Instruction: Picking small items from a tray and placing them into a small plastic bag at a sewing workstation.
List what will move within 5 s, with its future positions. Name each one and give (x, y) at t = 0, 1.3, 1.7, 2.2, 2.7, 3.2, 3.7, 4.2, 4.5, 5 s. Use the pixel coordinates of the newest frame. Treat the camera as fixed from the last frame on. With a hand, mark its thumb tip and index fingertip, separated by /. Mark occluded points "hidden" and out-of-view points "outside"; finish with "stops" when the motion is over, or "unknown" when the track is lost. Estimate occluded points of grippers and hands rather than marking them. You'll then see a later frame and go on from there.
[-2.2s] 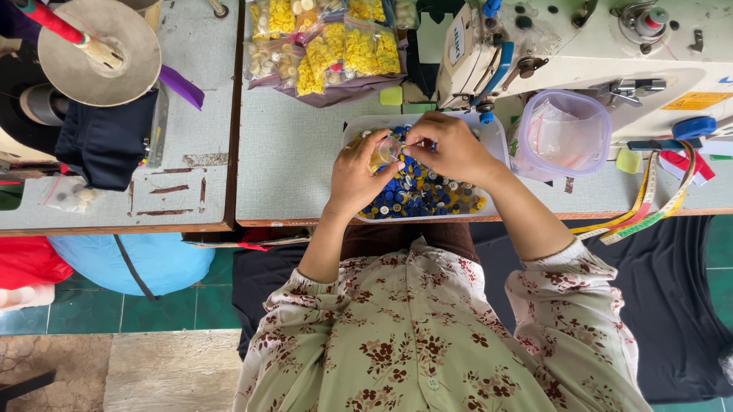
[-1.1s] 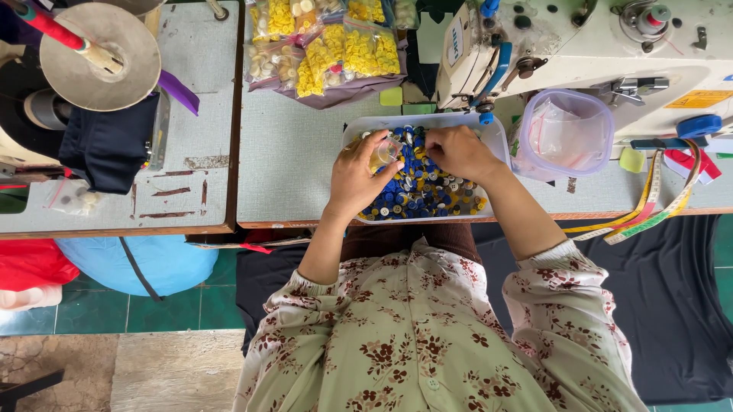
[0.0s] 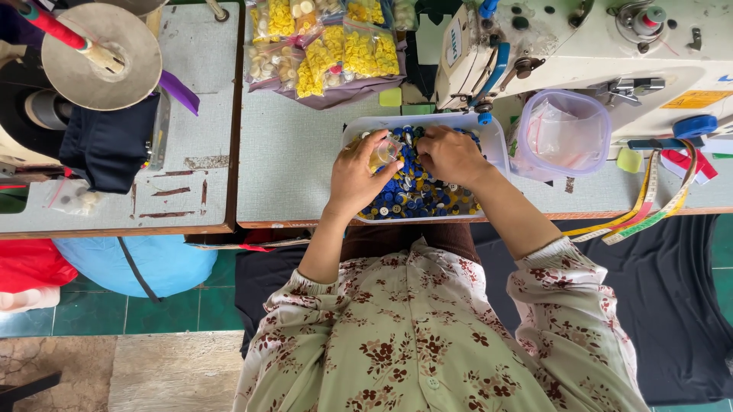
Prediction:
right hand: (421, 154)/(421, 154) (442, 175)/(434, 181) (457, 148)/(448, 149) (456, 161)/(444, 172) (459, 149)/(435, 140) (456, 164)/(447, 171) (451, 159)/(443, 164) (451, 166)/(445, 171) stops

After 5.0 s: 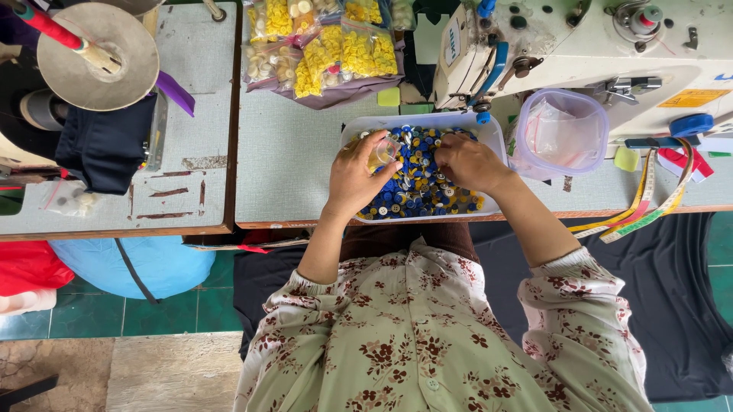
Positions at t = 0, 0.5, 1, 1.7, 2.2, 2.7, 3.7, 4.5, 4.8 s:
right hand: (443, 166)/(441, 167) (393, 148)/(389, 150) (464, 155)/(461, 144) (459, 158)/(457, 158) (448, 157)/(443, 157) (395, 147)/(386, 141) (426, 152)/(424, 151) (441, 145)/(434, 145) (445, 151)/(438, 155)

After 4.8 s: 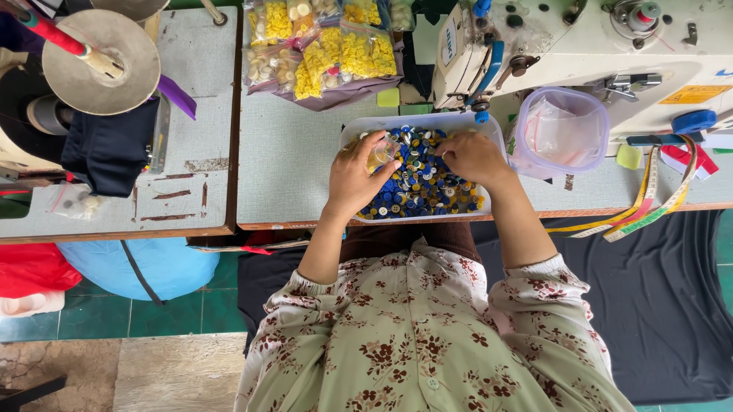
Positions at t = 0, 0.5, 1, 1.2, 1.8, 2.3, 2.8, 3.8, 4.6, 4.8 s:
left hand: (399, 164)/(384, 134) (398, 163)/(384, 133) (398, 163)/(384, 133) (398, 163)/(384, 133) (397, 165)/(383, 136) (398, 164)/(383, 134) (399, 164)/(384, 134) (398, 164)/(384, 134) (395, 165)/(383, 136) (386, 148)/(378, 129)
right hand: (446, 151)/(439, 155) (449, 153)/(443, 153) (452, 159)/(448, 154) (451, 151)/(447, 150) (413, 143)/(396, 146) (444, 147)/(436, 145) (449, 154)/(444, 150) (421, 150)/(417, 148) (395, 154)/(384, 160) (419, 161)/(410, 163)

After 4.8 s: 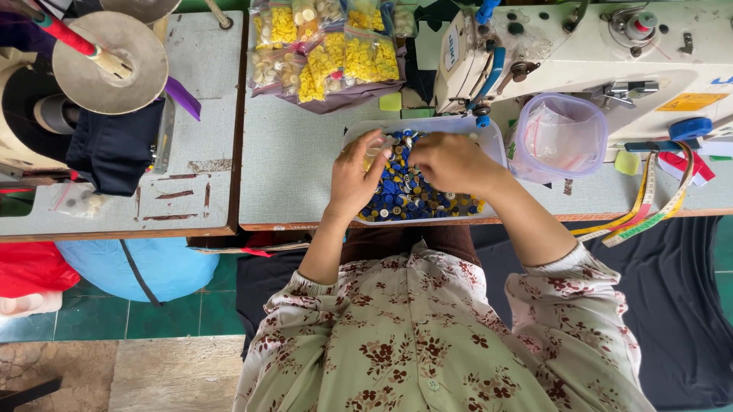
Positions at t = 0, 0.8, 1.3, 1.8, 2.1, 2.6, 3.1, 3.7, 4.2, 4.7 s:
left hand: (389, 151)/(381, 132) (382, 147)/(374, 127) (385, 148)/(376, 128) (388, 149)/(378, 129) (394, 155)/(380, 131) (400, 164)/(382, 134) (396, 157)/(382, 131) stops
right hand: (421, 164)/(412, 166) (456, 185)/(444, 169) (415, 149)/(411, 143) (420, 167)/(412, 170) (415, 173)/(407, 171) (409, 143)/(405, 145) (440, 151)/(427, 154) (427, 147)/(412, 141) (437, 164)/(411, 161) (431, 162)/(423, 164)

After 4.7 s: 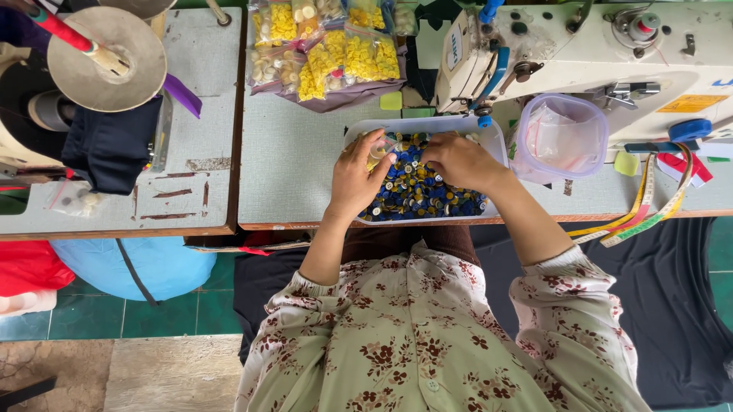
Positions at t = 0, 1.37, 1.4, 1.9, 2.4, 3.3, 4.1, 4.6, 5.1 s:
left hand: (396, 156)/(384, 132) (374, 144)/(375, 124) (373, 144)/(374, 124) (376, 144)/(375, 124) (377, 145)/(375, 124) (377, 146)/(374, 125) (378, 145)/(375, 125) (395, 156)/(379, 128) (398, 159)/(382, 129)
right hand: (432, 162)/(423, 164) (387, 189)/(373, 169) (391, 183)/(377, 165) (465, 184)/(451, 167) (413, 156)/(410, 158) (417, 145)/(412, 147) (438, 156)/(433, 156) (402, 138)/(398, 143) (428, 151)/(417, 158)

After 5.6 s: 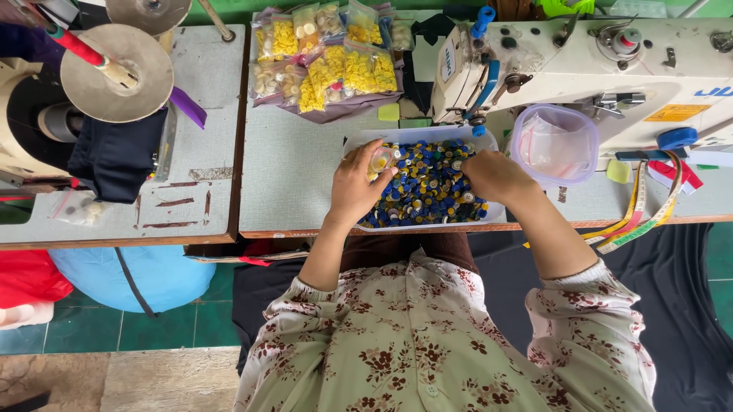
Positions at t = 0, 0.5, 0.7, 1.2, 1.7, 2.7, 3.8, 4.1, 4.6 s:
left hand: (395, 171)/(381, 142) (396, 170)/(381, 143) (396, 170)/(381, 142) (396, 170)/(382, 143) (395, 171)/(381, 144) (395, 171)/(380, 143) (383, 160)/(373, 139) stops
right hand: (478, 181)/(471, 179) (481, 176)/(473, 175) (482, 156)/(472, 155) (459, 156)/(458, 156) (455, 171)/(448, 175) (447, 172)/(440, 175) (432, 164)/(415, 169) (440, 153)/(427, 159) (413, 155)/(400, 153)

